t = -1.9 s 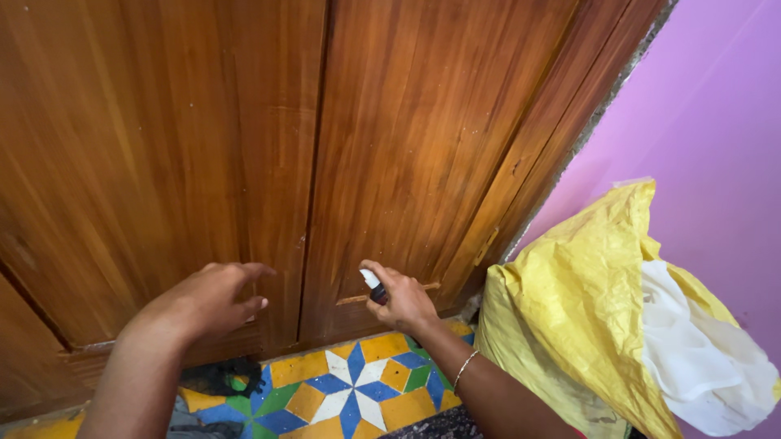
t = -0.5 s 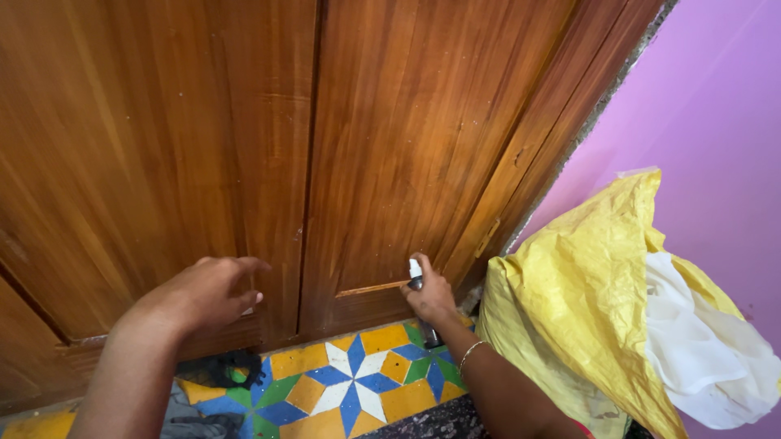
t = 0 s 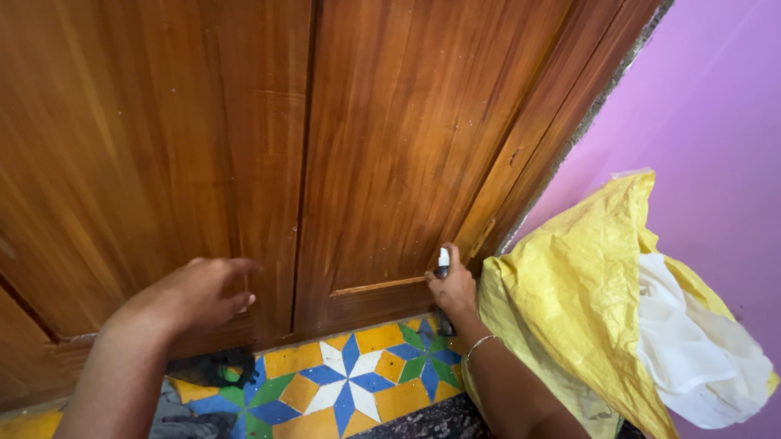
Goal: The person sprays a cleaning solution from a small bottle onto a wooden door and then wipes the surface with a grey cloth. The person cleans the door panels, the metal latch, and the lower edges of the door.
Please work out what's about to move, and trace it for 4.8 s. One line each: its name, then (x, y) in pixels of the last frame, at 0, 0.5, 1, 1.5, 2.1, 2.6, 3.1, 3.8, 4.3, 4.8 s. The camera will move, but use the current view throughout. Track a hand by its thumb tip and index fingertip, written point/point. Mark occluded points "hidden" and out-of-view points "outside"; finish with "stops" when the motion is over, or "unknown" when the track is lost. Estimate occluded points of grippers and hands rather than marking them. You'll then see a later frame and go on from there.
small dark spray bottle with white nozzle: (444, 291) (471, 293) (450, 299) (449, 301) (447, 301) (448, 299) (430, 303) (402, 303) (376, 305) (372, 302)
left hand: (252, 299)/(254, 267) (215, 317)/(218, 288) (209, 318)/(205, 297) (217, 318)/(213, 294) (218, 315)/(206, 289) (213, 316)/(205, 291) (215, 316)/(208, 292) (213, 315)/(205, 288) stops
right hand: (428, 274)/(444, 246) (449, 280)/(460, 252) (435, 284)/(448, 260) (435, 286)/(444, 259) (433, 288)/(443, 261) (434, 286)/(445, 259) (413, 294)/(418, 268) (387, 299)/(384, 270) (357, 301)/(354, 271) (352, 294)/(353, 261)

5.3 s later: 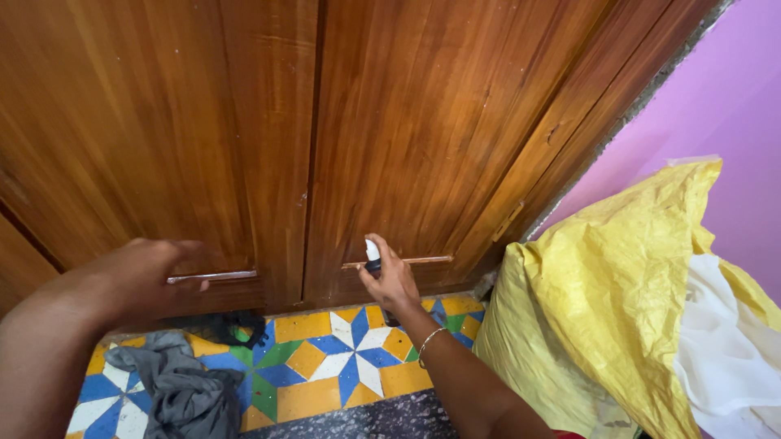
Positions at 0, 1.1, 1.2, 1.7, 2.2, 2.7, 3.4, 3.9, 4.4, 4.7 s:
small dark spray bottle with white nozzle: (382, 283) (452, 289) (454, 289) (431, 294) (373, 285) (366, 300) (369, 320) (413, 311) (442, 311) (448, 311)
left hand: (204, 288)/(200, 255) (196, 291)/(191, 253) (197, 291)/(192, 253) (203, 291)/(201, 268) (206, 287)/(216, 258) (199, 287)/(212, 254) (198, 297)/(205, 268) (216, 288)/(227, 263) stops
right hand: (361, 270)/(369, 237) (444, 266)/(463, 246) (448, 267)/(465, 248) (416, 282)/(425, 252) (352, 275)/(355, 244) (349, 292)/(347, 258) (352, 303)/(363, 275) (404, 289)/(425, 272) (439, 287)/(463, 271) (446, 284)/(469, 270)

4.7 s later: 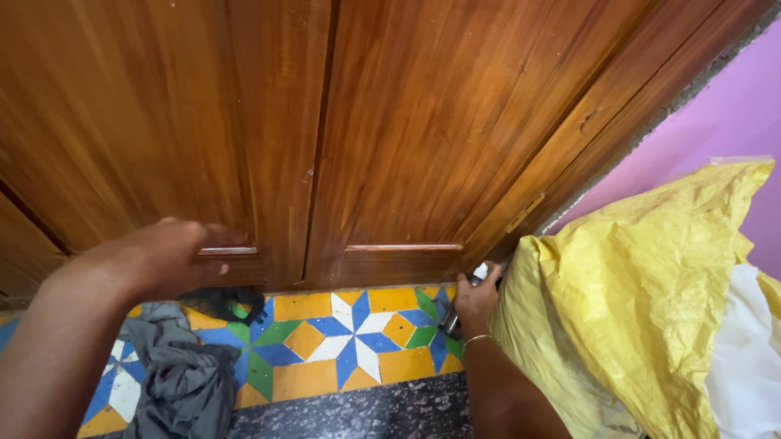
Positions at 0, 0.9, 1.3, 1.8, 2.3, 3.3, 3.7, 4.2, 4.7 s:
small dark spray bottle with white nozzle: (463, 304) (262, 297) (195, 317) outside (1, 438) outside hidden hidden hidden
grey cloth: (185, 376) (185, 376) (185, 376) (142, 425) (162, 421) (88, 287) (169, 321) (305, 193) hidden
left hand: (225, 271)/(237, 245) (254, 301)/(263, 251) (169, 315)/(177, 294) outside (3, 400)/outside (93, 165)/(126, 157) (164, 215)/(175, 152) (256, 121)/(243, 70) unknown
right hand: (461, 274)/(486, 262) (246, 297)/(268, 227) (194, 343)/(209, 265) (208, 434)/(191, 419) outside/(219, 420) (175, 270)/(187, 254) (268, 131)/(308, 138) (392, 143)/(376, 83) unknown

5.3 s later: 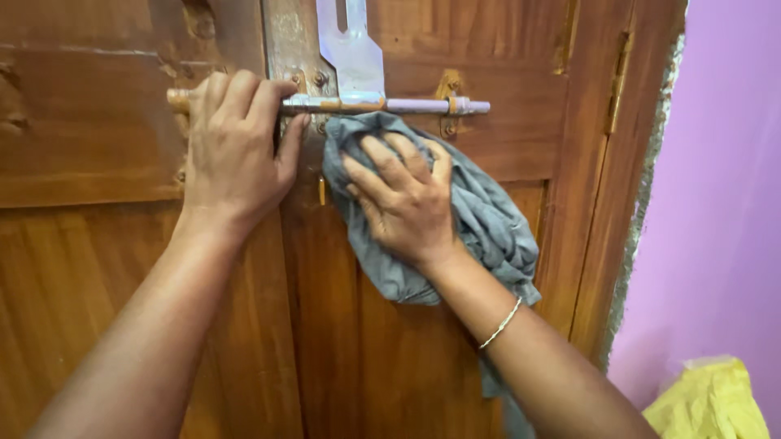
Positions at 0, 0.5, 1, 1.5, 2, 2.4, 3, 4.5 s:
grey cloth: (433, 219) (512, 252) (503, 274) (437, 288) (506, 296) (485, 294) (484, 303) (532, 301)
left hand: (303, 119)/(286, 95) (312, 126)/(285, 99) (315, 139)/(279, 91) (308, 131)/(274, 91) (330, 158)/(274, 95) (329, 148)/(276, 95) (320, 145)/(279, 97) (302, 150)/(264, 118)
right hand: (352, 192)/(350, 161) (469, 187)/(475, 167) (473, 199)/(488, 181) (358, 245)/(347, 220) (464, 222)/(468, 198) (438, 228)/(441, 204) (444, 226)/(451, 206) (523, 210)/(541, 203)

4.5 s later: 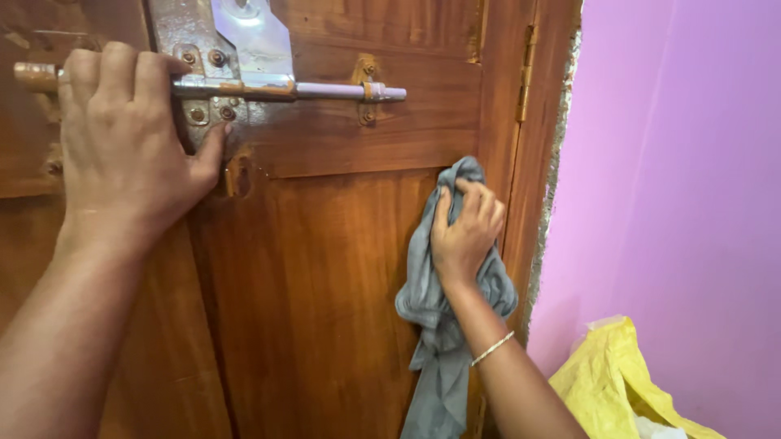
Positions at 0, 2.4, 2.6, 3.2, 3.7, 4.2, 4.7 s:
grey cloth: (451, 278) (483, 326) (447, 281) (322, 308) (254, 319) (164, 329) (187, 393)
left hand: (214, 131)/(166, 93) (205, 148)/(190, 112) (182, 157)/(167, 116) (138, 436)/(134, 410) outside/(124, 421) outside outside
right hand: (443, 195)/(459, 188) (462, 263)/(472, 247) (385, 230)/(395, 206) (276, 261)/(272, 192) (209, 262)/(153, 228) (88, 239)/(62, 180) (107, 352)/(93, 318)

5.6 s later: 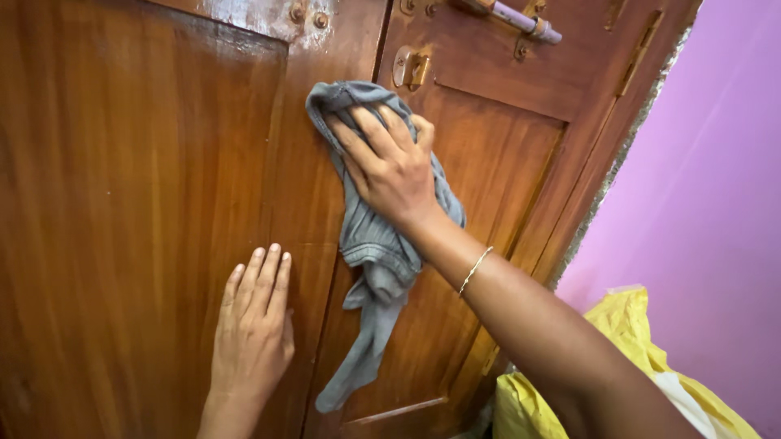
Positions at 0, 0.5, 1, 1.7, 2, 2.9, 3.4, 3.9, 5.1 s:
grey cloth: (384, 213) (369, 277) (396, 225) (391, 246) (383, 270) (377, 300) (399, 295) (443, 253) (436, 295)
left hand: (280, 305)/(284, 254) (270, 312)/(278, 259) (280, 340)/(283, 259) (294, 340)/(292, 259) (292, 340)/(291, 258) (286, 340)/(285, 256) (292, 340)/(282, 259) (304, 345)/(297, 263) (323, 330)/(303, 257)
right hand: (344, 149)/(335, 118) (325, 254)/(310, 233) (409, 128)/(433, 101) (399, 160)/(419, 140) (392, 192)/(409, 174) (377, 232)/(394, 213) (432, 238)/(419, 197) (428, 186)/(440, 156) (415, 258)/(408, 235)

